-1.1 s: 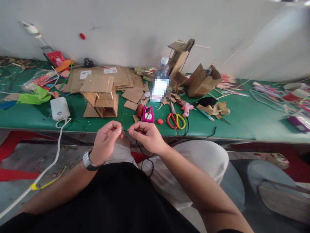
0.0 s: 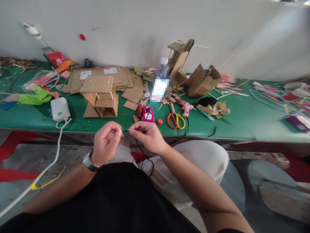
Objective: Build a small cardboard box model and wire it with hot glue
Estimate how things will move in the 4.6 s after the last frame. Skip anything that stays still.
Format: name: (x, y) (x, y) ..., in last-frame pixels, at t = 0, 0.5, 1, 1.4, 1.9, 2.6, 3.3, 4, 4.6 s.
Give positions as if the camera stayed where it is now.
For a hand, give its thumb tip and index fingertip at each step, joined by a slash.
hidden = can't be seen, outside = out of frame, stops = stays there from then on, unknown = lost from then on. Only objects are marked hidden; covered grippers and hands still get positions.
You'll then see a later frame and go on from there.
left hand: (120, 130)/(121, 133) (122, 131)/(123, 131) (124, 131)/(124, 132) (124, 131)/(124, 132) (123, 128)/(123, 130) (126, 131)/(125, 129) stops

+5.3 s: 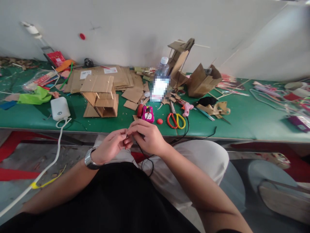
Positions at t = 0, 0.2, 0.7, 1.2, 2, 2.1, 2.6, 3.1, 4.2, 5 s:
right hand: (135, 131)/(127, 136) (131, 135)/(126, 135) (128, 138)/(127, 138) (129, 135)/(125, 134) (130, 135)/(129, 135) (130, 135)/(129, 135) (131, 136)/(134, 138) (131, 135)/(131, 136) (132, 134)/(133, 135) (131, 134)/(129, 135)

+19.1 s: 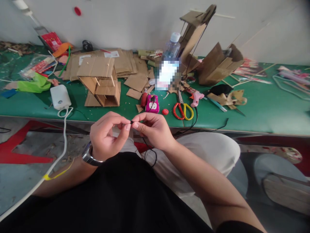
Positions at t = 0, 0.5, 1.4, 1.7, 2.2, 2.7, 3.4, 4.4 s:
left hand: (129, 124)/(129, 124) (128, 124)/(130, 123) (128, 122)/(127, 128) (129, 122)/(127, 127) (128, 122)/(127, 126) (125, 120)/(124, 125) (125, 120)/(124, 124) (130, 123)/(131, 123)

